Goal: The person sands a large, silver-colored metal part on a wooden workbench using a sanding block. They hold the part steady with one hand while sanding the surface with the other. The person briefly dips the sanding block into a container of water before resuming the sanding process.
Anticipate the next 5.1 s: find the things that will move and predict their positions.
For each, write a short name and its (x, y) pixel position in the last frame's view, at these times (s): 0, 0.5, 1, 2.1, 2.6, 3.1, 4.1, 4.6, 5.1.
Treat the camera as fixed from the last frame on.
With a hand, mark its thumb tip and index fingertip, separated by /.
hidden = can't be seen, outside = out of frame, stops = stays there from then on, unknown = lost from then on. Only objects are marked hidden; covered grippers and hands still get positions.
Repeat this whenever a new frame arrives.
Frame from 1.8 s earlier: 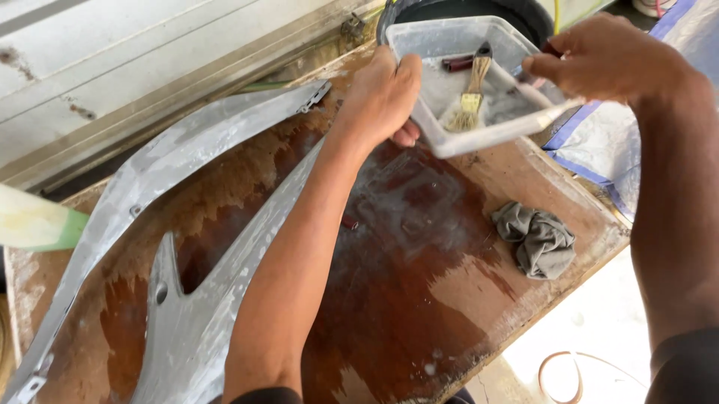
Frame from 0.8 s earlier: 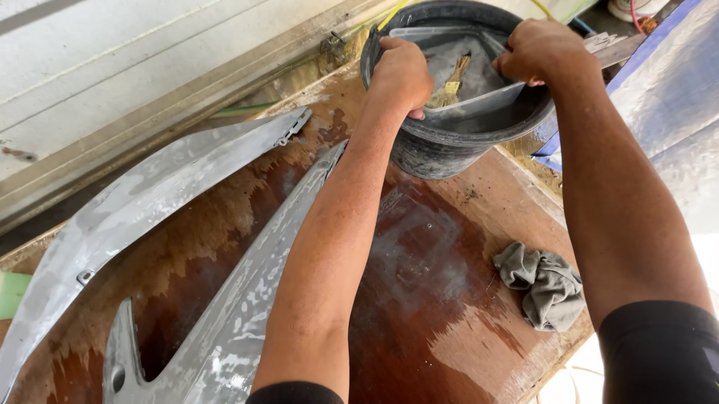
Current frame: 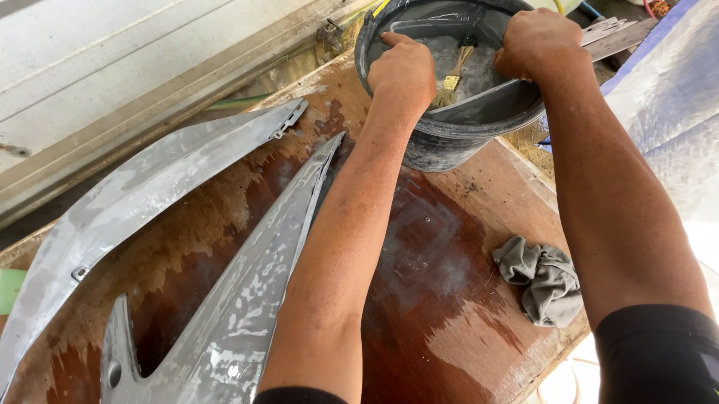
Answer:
clear plastic tub with paintbrush: (458, 67) (462, 65) (462, 49) (373, 239) (384, 241) stops
maroon sanding block: hidden hidden hidden hidden (406, 232) (359, 231) (226, 373) (236, 329) (238, 320)
left hand: (414, 80)/(384, 31) (419, 73)/(383, 27) (399, 59)/(370, 25) (339, 285)/(301, 245) (360, 289)/(318, 249) (365, 276)/(345, 252) (198, 383)/(166, 347) (192, 378)/(167, 343) (183, 378)/(173, 345)
right hand: (501, 59)/(522, 56) (506, 54)/(525, 58) (513, 24)/(531, 37) (416, 217)/(433, 218) (422, 219)/(438, 219) (367, 251)/(372, 244) outside/(241, 399) (239, 358)/(222, 326) (240, 351)/(223, 315)

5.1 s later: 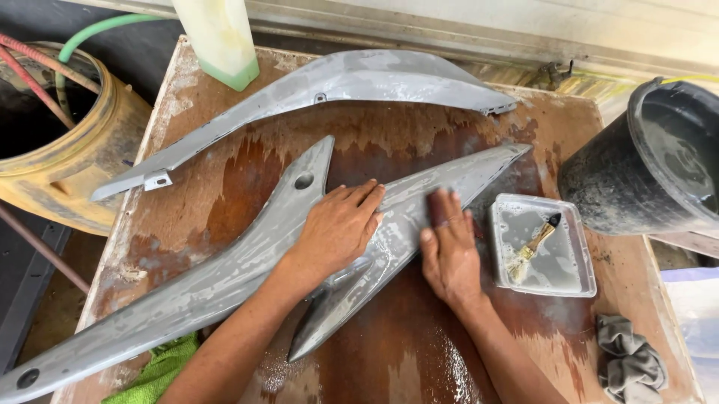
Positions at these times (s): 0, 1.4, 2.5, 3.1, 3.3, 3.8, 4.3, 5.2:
large silver forked fairing panel: (320, 238) (309, 240) (301, 239) (303, 239) (303, 240) (306, 239) (307, 241) (301, 243)
maroon sanding block: (438, 208) (388, 275) (356, 317) (341, 336) (322, 353) (339, 335) (333, 343) (372, 267)
left hand: (377, 214)/(380, 188) (374, 210)/(375, 185) (375, 204)/(373, 181) (374, 203)/(373, 181) (377, 204)/(373, 181) (378, 203)/(376, 180) (379, 201)/(376, 179) (317, 209)/(307, 179)
right hand: (425, 228)/(431, 196) (380, 283)/(376, 268) (350, 323)/(341, 315) (340, 343)/(325, 335) (325, 359)/(305, 353) (338, 341)/(323, 334) (333, 354)/(314, 344) (369, 280)/(365, 269)

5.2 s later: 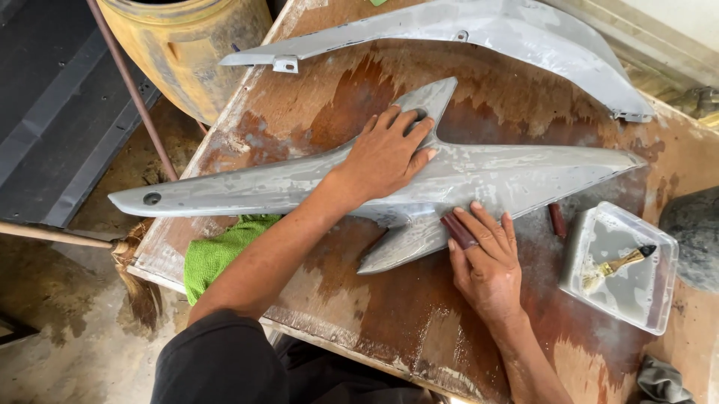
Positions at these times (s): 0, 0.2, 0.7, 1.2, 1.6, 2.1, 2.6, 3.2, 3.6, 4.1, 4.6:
maroon sanding block: (457, 230) (432, 236) (465, 215) (450, 220) (420, 241) (436, 234) (429, 238) (432, 233) (421, 236) (384, 264) (403, 239)
right hand: (451, 240)/(450, 229) (425, 242)/(424, 230) (454, 221)/(454, 204) (444, 227)/(441, 223) (415, 250)/(411, 239) (430, 241)/(427, 236) (422, 243)/(421, 242) (428, 242)/(426, 240) (416, 247)/(414, 238) (381, 276)/(373, 261) (399, 249)/(393, 236)

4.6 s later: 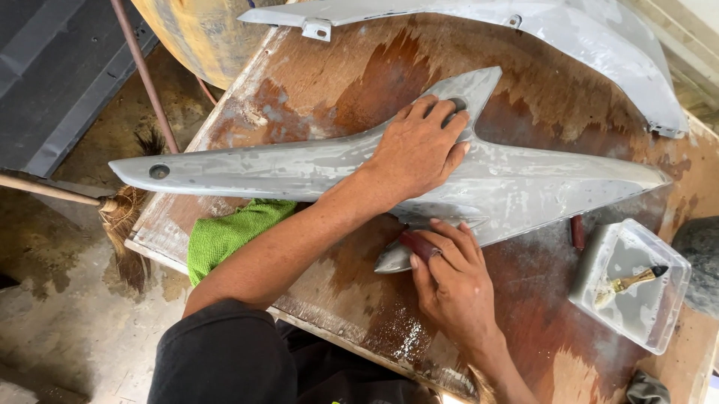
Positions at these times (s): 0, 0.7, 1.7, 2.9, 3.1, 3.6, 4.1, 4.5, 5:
maroon sanding block: (419, 246) (372, 253) (401, 229) (425, 220) (418, 220) (433, 218) (456, 214) (407, 221) (414, 219)
right hand: (414, 256)/(408, 241) (375, 260)/(390, 271) (406, 239)/(420, 249) (428, 232)/(449, 252) (422, 235)/(440, 248) (442, 231)/(466, 259) (463, 231)/(447, 219) (411, 232)/(434, 252) (425, 230)/(449, 253)

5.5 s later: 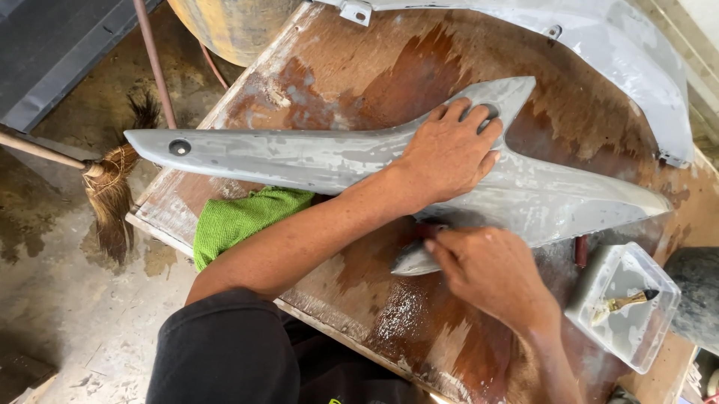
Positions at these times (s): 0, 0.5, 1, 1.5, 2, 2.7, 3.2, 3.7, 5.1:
maroon sanding block: (428, 231) (408, 246) (459, 242) (456, 256) (486, 255) (453, 258) (446, 261) (419, 274) (434, 258)
right hand: (435, 246)/(452, 271) (415, 259)/(432, 277) (457, 257)/(462, 263) (448, 265)/(450, 272) (477, 260)/(474, 261) (444, 266)/(442, 268) (439, 267)/(435, 268) (411, 282)/(408, 265) (426, 266)/(424, 259)

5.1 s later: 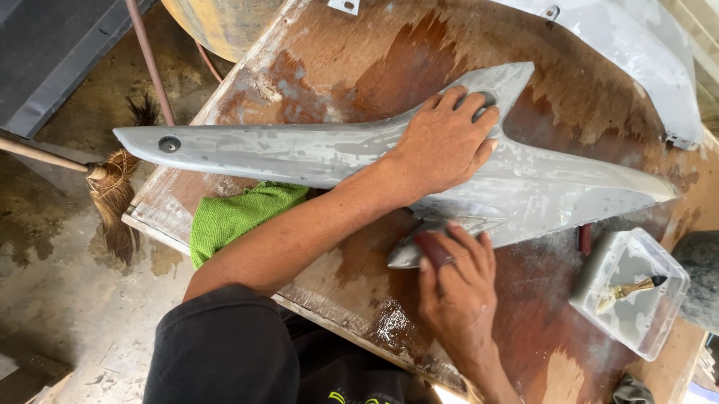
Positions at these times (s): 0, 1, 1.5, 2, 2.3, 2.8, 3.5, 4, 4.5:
maroon sanding block: (434, 249) (461, 249) (477, 249) (443, 265) (476, 253) (442, 273) (462, 267) (463, 257) (421, 270)
right hand: (425, 257)/(423, 250) (452, 255)/(449, 262) (467, 253)/(461, 266) (434, 267)/(434, 262) (464, 255)/(459, 263) (431, 274)/(434, 253) (450, 270)/(454, 254) (451, 260)/(452, 244) (416, 275)/(415, 257)

